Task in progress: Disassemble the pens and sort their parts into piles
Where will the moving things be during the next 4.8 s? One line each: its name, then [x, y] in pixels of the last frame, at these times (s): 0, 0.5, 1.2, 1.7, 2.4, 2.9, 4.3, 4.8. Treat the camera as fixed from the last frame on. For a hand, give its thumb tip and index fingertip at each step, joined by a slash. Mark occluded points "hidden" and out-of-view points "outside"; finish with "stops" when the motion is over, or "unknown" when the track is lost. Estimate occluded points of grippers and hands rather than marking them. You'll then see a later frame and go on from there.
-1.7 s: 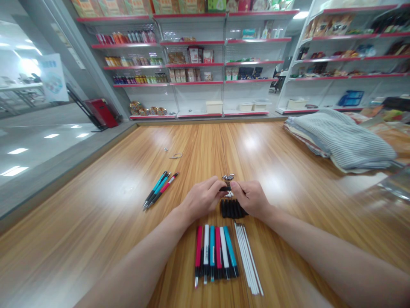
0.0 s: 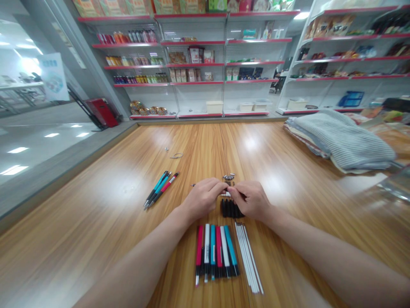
red pen barrel: [208, 187] [206, 184] [205, 186] [205, 185] [205, 185] [206, 186] [202, 189] [197, 188]
black pen grip: [225, 189] [223, 189] [224, 190] [224, 190] [224, 189] [224, 190] hidden [216, 181]
left hand: [222, 191]/[227, 191] [222, 192]/[227, 190] [222, 191]/[226, 191] [223, 191]/[226, 191] [224, 193]/[229, 188] [224, 192]/[227, 190] [223, 192]/[230, 185] [217, 186]/[223, 180]
right hand: [231, 191]/[238, 201] [230, 192]/[237, 200] [230, 193]/[236, 200] [230, 193]/[236, 200] [230, 193]/[236, 199] [230, 193]/[237, 201] [230, 188]/[226, 188] [244, 170]/[242, 172]

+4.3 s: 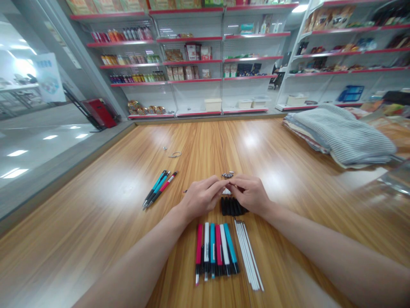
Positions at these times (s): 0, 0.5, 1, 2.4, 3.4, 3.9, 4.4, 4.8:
red pen barrel: [201, 187] [196, 186] [192, 188] stops
silver pen tip: hidden [240, 167] [242, 160] [243, 162] [231, 167] [230, 168] stops
left hand: [222, 191]/[229, 183] [216, 184]/[222, 178] [213, 180]/[215, 180] stops
right hand: [229, 186]/[225, 186] [243, 168]/[241, 169] [244, 162]/[243, 163] [247, 162]/[245, 163] [237, 170]/[232, 169] [238, 170]/[230, 170] stops

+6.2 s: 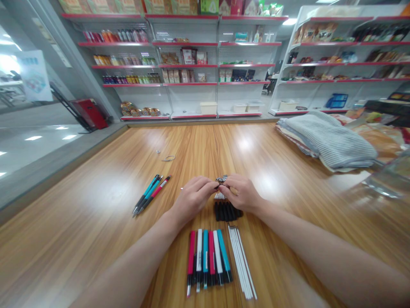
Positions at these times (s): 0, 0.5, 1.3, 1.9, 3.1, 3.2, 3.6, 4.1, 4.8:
black pen grip: [218, 187] [217, 188] [217, 188] [217, 187] [218, 187] [220, 186] [220, 186] [220, 186] [223, 180]
left hand: [215, 193]/[220, 188] [215, 192]/[216, 191] [214, 192]/[213, 194] [215, 191]/[214, 191] [213, 191]/[211, 193] [214, 191]/[212, 191] stops
right hand: [222, 189]/[224, 193] [222, 187]/[227, 194] [223, 188]/[224, 191] [222, 187]/[225, 192] [221, 188]/[222, 190] [221, 189]/[220, 188] [223, 187]/[219, 179] [225, 187]/[220, 174] [227, 184]/[221, 177]

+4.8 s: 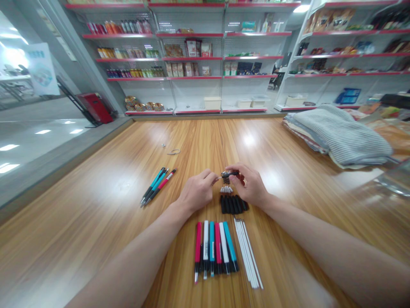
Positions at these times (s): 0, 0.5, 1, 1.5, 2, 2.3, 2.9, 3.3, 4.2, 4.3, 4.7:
black pen grip: [229, 174] [228, 178] [237, 173] [242, 167] [241, 169] [248, 177] [252, 200] [247, 201] [254, 204] [256, 206] [254, 203]
left hand: [216, 180]/[217, 183] [219, 182]/[216, 184] [219, 182]/[211, 188] [218, 181]/[210, 189] stops
right hand: [233, 177]/[227, 170] [232, 179]/[225, 176] [235, 175]/[231, 175] [236, 170]/[236, 169] [238, 167]/[238, 173] [245, 174]/[244, 175] [253, 198]/[251, 197] [251, 198]/[245, 194] [251, 200]/[265, 199] [254, 201]/[264, 201] [262, 205]/[258, 203]

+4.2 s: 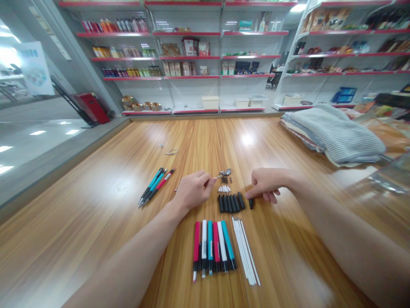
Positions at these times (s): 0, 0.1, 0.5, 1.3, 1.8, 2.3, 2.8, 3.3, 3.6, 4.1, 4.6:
small pen spring: hidden hidden hidden hidden hidden hidden [224, 180] [226, 177] [233, 174] [232, 179] [232, 179]
right hand: [249, 199]/[262, 197] [252, 200]/[261, 199] [259, 203]/[255, 202] [246, 196]/[242, 193] [248, 200]/[240, 196] [249, 200]/[240, 196] [238, 183]/[234, 178] [230, 177]/[231, 179] [237, 174]/[237, 175] [238, 178]/[235, 180] [237, 177]/[235, 176]

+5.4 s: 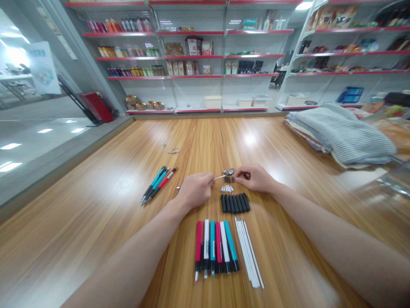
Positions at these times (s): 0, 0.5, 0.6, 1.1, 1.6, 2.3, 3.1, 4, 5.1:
red pen barrel: [195, 183] [195, 183] [195, 183] [195, 183] [196, 183] [195, 183] [195, 183] [195, 183] [217, 176]
white ink refill: [219, 177] [219, 177] [219, 177] [220, 178] [222, 179] [256, 195] [275, 249] [254, 253] [254, 252]
left hand: [212, 181]/[212, 186] [213, 181]/[212, 186] [213, 181]/[212, 186] [215, 181]/[213, 185] [219, 182]/[216, 186] [215, 180]/[211, 186] [215, 180]/[211, 186] [214, 180]/[212, 185] [218, 175]/[219, 169]
right hand: [237, 180]/[236, 180] [237, 179]/[235, 180] [237, 180]/[235, 179] [236, 179]/[235, 179] [230, 178]/[230, 179] [254, 177]/[260, 181] [269, 245]/[283, 241] [264, 249]/[266, 247] [230, 184]/[226, 178]

